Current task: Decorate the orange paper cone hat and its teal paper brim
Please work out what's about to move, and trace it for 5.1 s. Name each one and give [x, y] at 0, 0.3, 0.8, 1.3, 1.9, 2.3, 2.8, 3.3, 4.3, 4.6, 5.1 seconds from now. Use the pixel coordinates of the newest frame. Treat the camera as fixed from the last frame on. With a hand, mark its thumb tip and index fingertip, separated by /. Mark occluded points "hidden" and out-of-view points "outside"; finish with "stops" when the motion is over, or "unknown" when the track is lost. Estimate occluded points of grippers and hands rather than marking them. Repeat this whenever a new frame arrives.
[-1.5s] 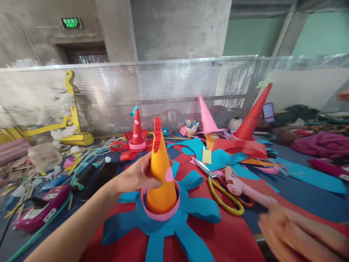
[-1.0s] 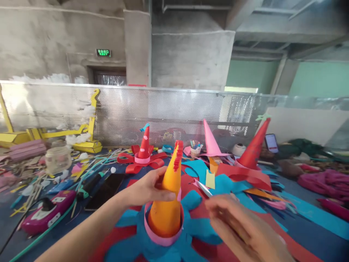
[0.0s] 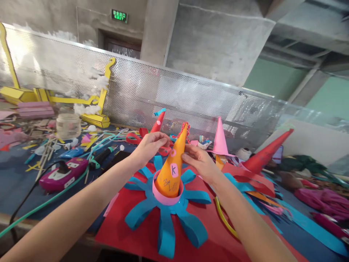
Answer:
left hand: [169, 138]/[169, 142] [166, 134]/[167, 138] [175, 139]/[174, 134] [175, 139]/[175, 137] [176, 139]/[176, 138] [175, 139]/[176, 138] [173, 136]/[175, 136] [173, 137]/[175, 139] [177, 139]/[174, 144] [174, 136]/[175, 140] [175, 128]/[175, 127]
right hand: [181, 154]/[177, 146] [188, 152]/[187, 147] [189, 144]/[191, 142] [189, 143]/[191, 142] [191, 142]/[196, 140] [191, 142]/[196, 143] [191, 142]/[190, 142] [188, 143]/[186, 143] [188, 143]/[187, 144] [190, 144]/[189, 142] [196, 140]/[195, 139]

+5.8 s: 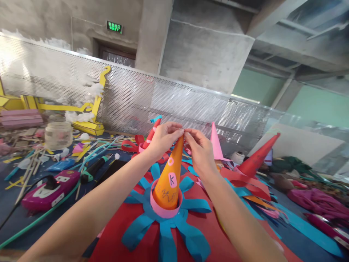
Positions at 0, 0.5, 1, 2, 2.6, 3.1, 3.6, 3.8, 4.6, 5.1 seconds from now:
left hand: [183, 130]/[184, 129] [184, 130]/[187, 132] [182, 136]/[182, 133] [175, 159]/[175, 158] [177, 152]/[178, 151] [180, 154]/[181, 153] [183, 154]/[182, 156] [183, 154]/[183, 156] [178, 156]/[183, 157] [178, 156]/[184, 155]
right hand: [185, 133]/[184, 131] [185, 132]/[184, 131] [187, 138]/[184, 137] [181, 165]/[179, 150] [184, 159]/[185, 157] [184, 156]/[181, 154] [185, 154]/[183, 156] [185, 155]/[184, 157] [185, 156]/[181, 154] [185, 155]/[182, 155]

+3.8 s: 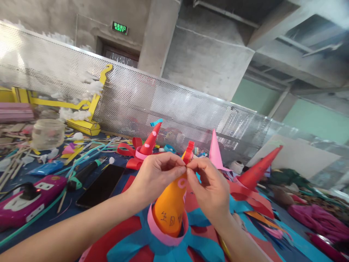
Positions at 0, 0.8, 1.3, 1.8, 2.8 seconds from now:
left hand: [187, 167]/[186, 170] [180, 168]/[186, 169] stops

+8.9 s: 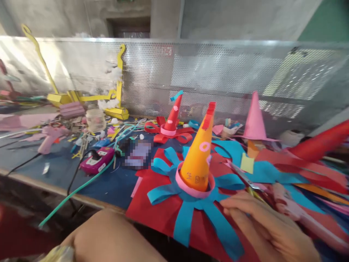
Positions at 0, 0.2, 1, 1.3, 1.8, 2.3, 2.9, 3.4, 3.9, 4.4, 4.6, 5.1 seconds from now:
orange paper cone hat with teal looped brim: [197, 169] [197, 169] [201, 168] [201, 175] [205, 177] [205, 175] [205, 176] [205, 178] [205, 175] [207, 175] [206, 169] [204, 170]
right hand: [227, 209]/[221, 207] [235, 191]/[227, 190] [206, 144]/[208, 137] [211, 149]/[211, 141] [214, 152]/[213, 145] [210, 158]/[209, 147] [208, 161]/[209, 149] [207, 163]/[209, 150] [204, 160]/[211, 145] [231, 162]/[225, 157] [233, 171]/[229, 175] [225, 164]/[220, 163]

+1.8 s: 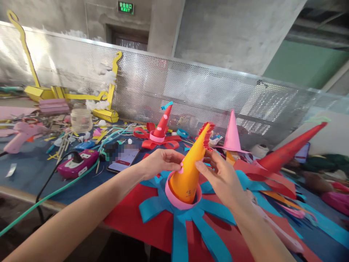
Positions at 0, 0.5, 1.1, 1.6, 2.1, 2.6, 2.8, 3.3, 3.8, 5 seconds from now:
orange paper cone hat with teal looped brim: [187, 182] [187, 180] [187, 182] [187, 183] [187, 181] [189, 180] [188, 174] [186, 176] [184, 176] [183, 177]
left hand: [185, 171]/[187, 162] [187, 169]/[187, 163] [187, 166]/[188, 163] [187, 162]/[182, 162] [190, 154]/[188, 158] [207, 166]/[199, 154] [205, 158]/[203, 153] [201, 171]/[193, 143] [197, 172]/[192, 147] [196, 177]/[191, 157]
right hand: [195, 159]/[195, 153] [192, 164]/[192, 154] [190, 167]/[192, 156] [189, 169]/[192, 157] [187, 166]/[194, 153] [209, 169]/[205, 164] [210, 177]/[207, 181] [204, 171]/[201, 170] [197, 174]/[200, 173] [221, 175]/[228, 196]

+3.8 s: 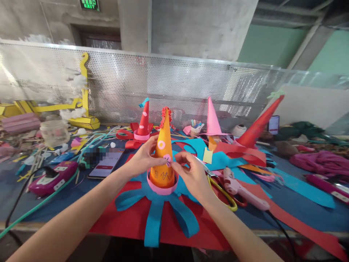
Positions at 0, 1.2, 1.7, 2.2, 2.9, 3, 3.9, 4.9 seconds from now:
orange paper cone hat with teal looped brim: [163, 167] [163, 168] [164, 159] [164, 159] [161, 162] [162, 162] [168, 156] [170, 159]
left hand: [170, 160]/[166, 137] [171, 165]/[167, 148] [168, 157]/[168, 140] [166, 158]/[168, 142] [160, 161]/[165, 144] [160, 161]/[165, 144] [163, 151]/[178, 142] [165, 153]/[180, 147]
right hand: [172, 161]/[175, 161] [190, 157]/[199, 176] unknown

